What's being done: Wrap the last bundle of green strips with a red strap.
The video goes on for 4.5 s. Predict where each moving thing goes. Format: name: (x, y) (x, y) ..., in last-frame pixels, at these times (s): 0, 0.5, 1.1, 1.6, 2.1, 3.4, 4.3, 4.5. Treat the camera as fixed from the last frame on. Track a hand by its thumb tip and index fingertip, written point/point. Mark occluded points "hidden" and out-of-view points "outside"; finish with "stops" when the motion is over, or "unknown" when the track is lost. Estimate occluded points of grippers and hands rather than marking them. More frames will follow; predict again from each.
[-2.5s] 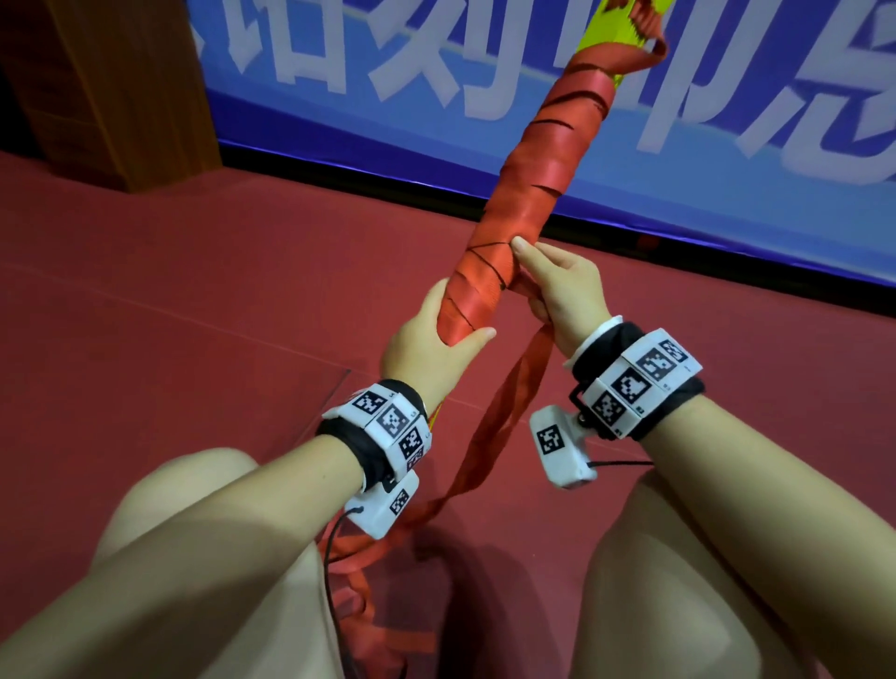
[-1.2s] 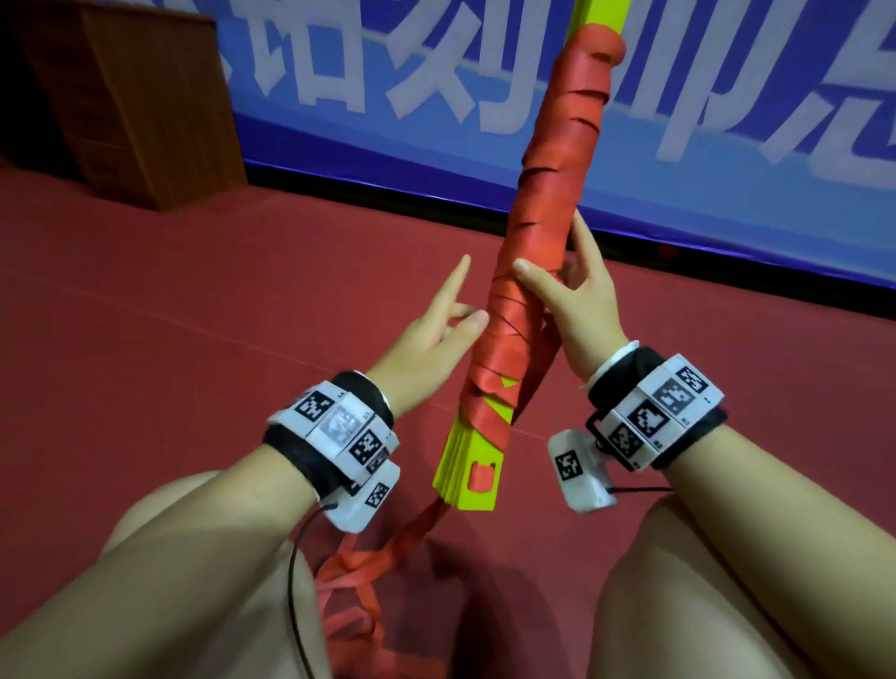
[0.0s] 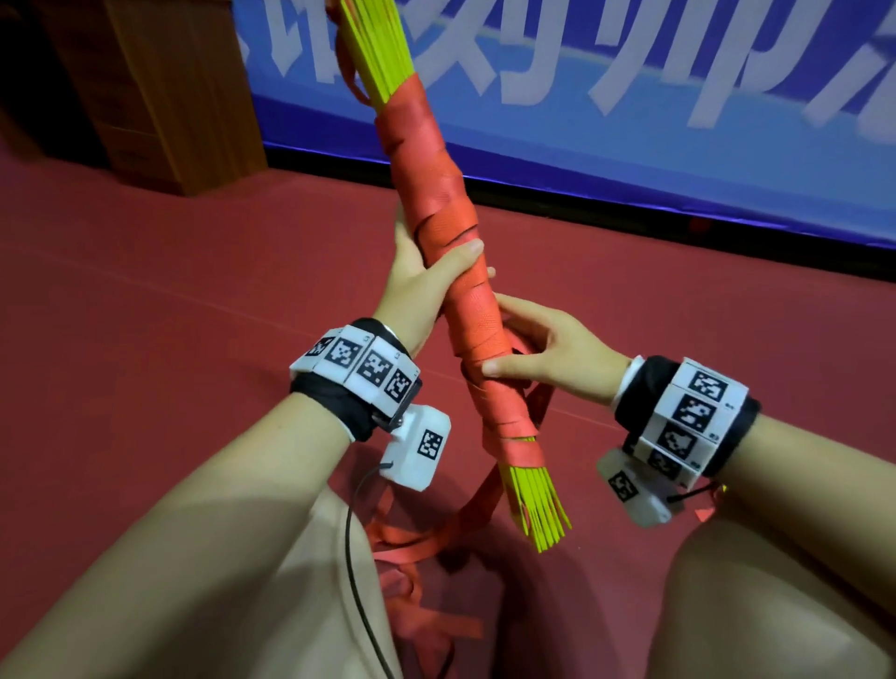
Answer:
bundle of green strips: (455, 263) (484, 258) (480, 254) (475, 261) (451, 271) (460, 282) (439, 263) (436, 261)
red strap: (532, 385) (537, 396) (540, 393) (550, 375) (522, 408) (540, 413) (546, 394) (538, 401)
left hand: (484, 254)/(431, 211) (509, 260)/(443, 188) (509, 248)/(434, 191) (500, 247)/(443, 197) (450, 240)/(384, 206) (481, 258)/(409, 193) (459, 233)/(391, 186) (456, 232)/(382, 191)
right hand: (474, 368)/(472, 297) (498, 323)/(501, 341) (488, 335)/(498, 300) (502, 329)/(484, 303) (455, 368)/(482, 293) (476, 369)/(487, 302) (475, 345)/(492, 345) (472, 336)/(482, 331)

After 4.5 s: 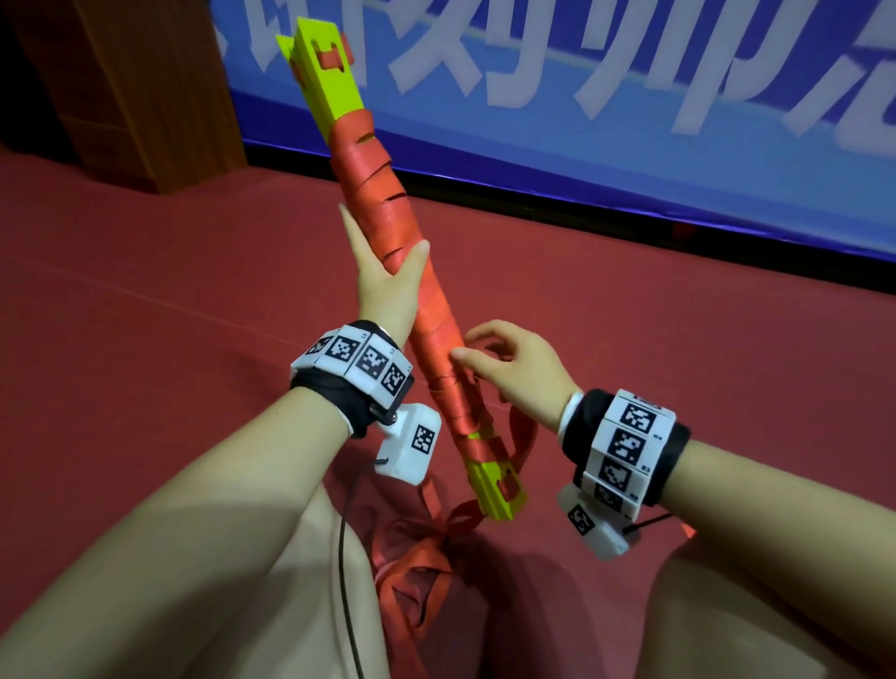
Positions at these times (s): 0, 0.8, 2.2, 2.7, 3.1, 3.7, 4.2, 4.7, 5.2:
bundle of green strips: (412, 273) (446, 295) (469, 279) (454, 288) (456, 293) (436, 268) (430, 285) (446, 296) (434, 273)
red strap: (521, 424) (560, 430) (588, 420) (563, 435) (554, 426) (546, 421) (573, 457) (562, 436) (540, 469)
left hand: (433, 242)/(354, 196) (466, 261)/(408, 211) (489, 250)/(414, 188) (436, 269)/(386, 229) (478, 247)/(402, 193) (456, 256)/(382, 198) (416, 227)/(339, 234) (452, 260)/(391, 220) (431, 242)/(370, 219)
right hand: (451, 354)/(462, 347) (470, 384)/(455, 362) (506, 377)/(495, 353) (483, 386)/(486, 338) (486, 383)/(468, 353) (507, 358)/(500, 363) (475, 364)/(485, 341) (467, 362)/(465, 371) (445, 391)/(475, 366)

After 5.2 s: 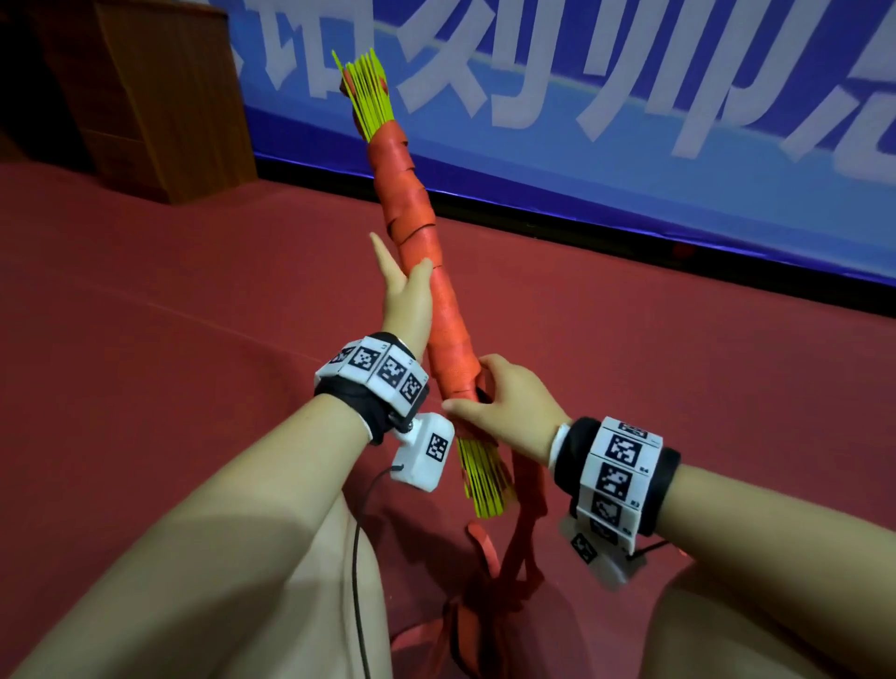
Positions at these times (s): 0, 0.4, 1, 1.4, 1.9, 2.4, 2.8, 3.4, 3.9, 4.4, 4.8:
bundle of green strips: (431, 287) (413, 280) (394, 286) (421, 283) (438, 292) (442, 285) (433, 281) (407, 295) (377, 288) (369, 275) (374, 274)
red strap: (529, 480) (530, 449) (535, 486) (510, 462) (555, 423) (565, 432) (564, 451) (525, 469) (507, 455) (536, 458) (521, 475)
left hand: (429, 258)/(371, 235) (437, 253)/(362, 216) (391, 264)/(334, 222) (428, 266)/(353, 229) (415, 262)/(380, 216) (443, 256)/(382, 212) (435, 247)/(368, 202) (414, 247)/(335, 209) (396, 255)/(310, 193) (390, 249)/(302, 187) (394, 259)/(313, 199)
right hand: (439, 402)/(468, 378) (461, 401)/(459, 386) (472, 369)/(473, 357) (451, 407)/(465, 374) (497, 391)/(480, 364) (508, 379)/(525, 385) (508, 376)/(516, 370) (456, 423)/(454, 404) (459, 384)/(480, 406) (470, 391)/(492, 390) (483, 409)/(468, 413)

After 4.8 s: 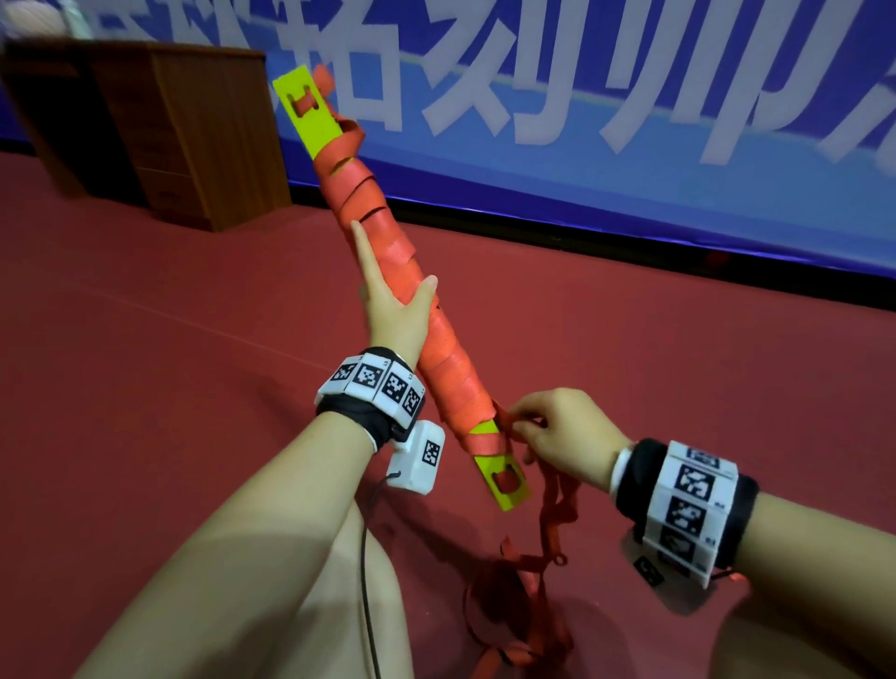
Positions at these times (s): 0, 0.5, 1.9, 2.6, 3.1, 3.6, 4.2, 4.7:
bundle of green strips: (410, 294) (409, 296) (419, 291) (426, 281) (414, 281) (421, 303) (452, 311) (425, 298)
red strap: (559, 490) (569, 491) (588, 483) (594, 472) (578, 488) (571, 516) (563, 476) (586, 495)
left hand: (429, 280)/(354, 227) (403, 289)/(335, 260) (430, 277)/(350, 247) (438, 264)/(388, 236) (430, 269)/(351, 231) (413, 271)/(348, 256) (462, 291)/(394, 240) (439, 284)/(360, 251)
right hand: (519, 424)/(504, 427) (520, 398)/(520, 336) (538, 387)/(529, 359) (516, 402)/(496, 373) (514, 429)/(509, 413) (486, 438)/(504, 361) (492, 432)/(482, 422) (494, 415)/(510, 337)

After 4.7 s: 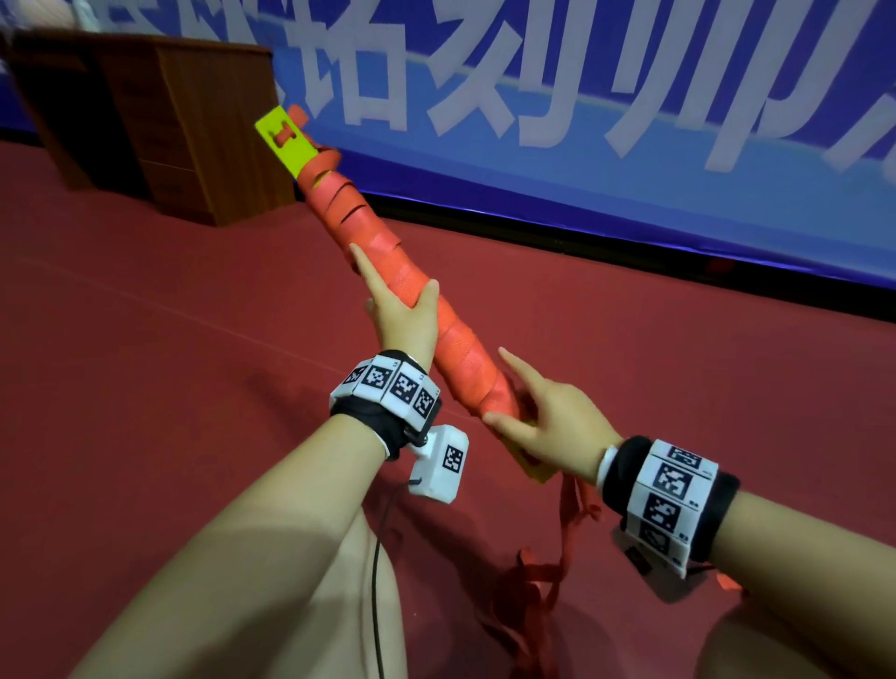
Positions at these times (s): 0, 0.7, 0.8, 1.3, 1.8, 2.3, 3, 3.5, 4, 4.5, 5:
bundle of green strips: (417, 298) (438, 301) (439, 305) (415, 278) (420, 275) (427, 269) (415, 252) (411, 247) (413, 250) (414, 253) (400, 250)
red strap: (573, 501) (555, 505) (559, 505) (569, 491) (569, 486) (601, 511) (557, 507) (560, 491) (565, 486) (579, 520) (545, 515)
left hand: (431, 285)/(353, 250) (444, 276)/(398, 224) (450, 277)/(406, 218) (438, 279)/(391, 225) (439, 262)/(371, 219) (453, 294)/(405, 228) (441, 254)/(378, 213) (440, 273)/(379, 209) unknown
right hand: (483, 418)/(502, 340) (477, 429)/(468, 384) (471, 431)/(464, 390) (497, 431)/(496, 406) (501, 426)/(485, 387) (503, 433)/(509, 372) (478, 443)/(467, 366) (506, 456)/(512, 456) (496, 417)/(509, 432) (499, 449)/(523, 446) (505, 484)/(523, 468)

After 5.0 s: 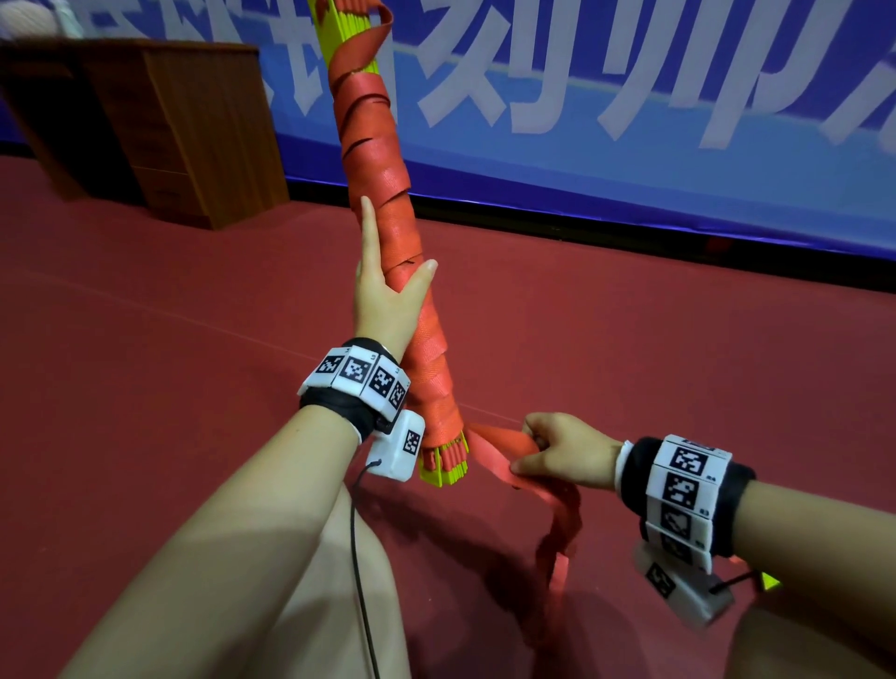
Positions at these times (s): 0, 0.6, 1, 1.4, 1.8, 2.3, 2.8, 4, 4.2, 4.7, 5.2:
bundle of green strips: (398, 241) (385, 242) (401, 243) (417, 245) (434, 250) (417, 257) (410, 267) (401, 264) stops
red strap: (553, 496) (525, 506) (558, 510) (538, 507) (560, 514) (553, 519) (563, 478) (573, 475) (583, 471) (579, 483) (597, 496)
left hand: (425, 262)/(360, 203) (416, 253)/(344, 206) (431, 264)/(365, 199) (445, 269)/(384, 200) (462, 276)/(404, 203) (445, 265)/(355, 231) (417, 244)/(381, 213) (420, 254)/(344, 201) (423, 259)/(351, 202) (430, 261)/(363, 199) (426, 263)/(353, 197)
right hand: (512, 467)/(529, 451) (508, 505)/(499, 489) (486, 445)/(490, 457) (499, 481)/(500, 470) (494, 437)/(486, 452) (474, 437)/(487, 388) (493, 429)/(475, 400) (488, 415)/(475, 366) (494, 398)/(500, 411) (517, 434)/(509, 439) (534, 427)/(517, 431)

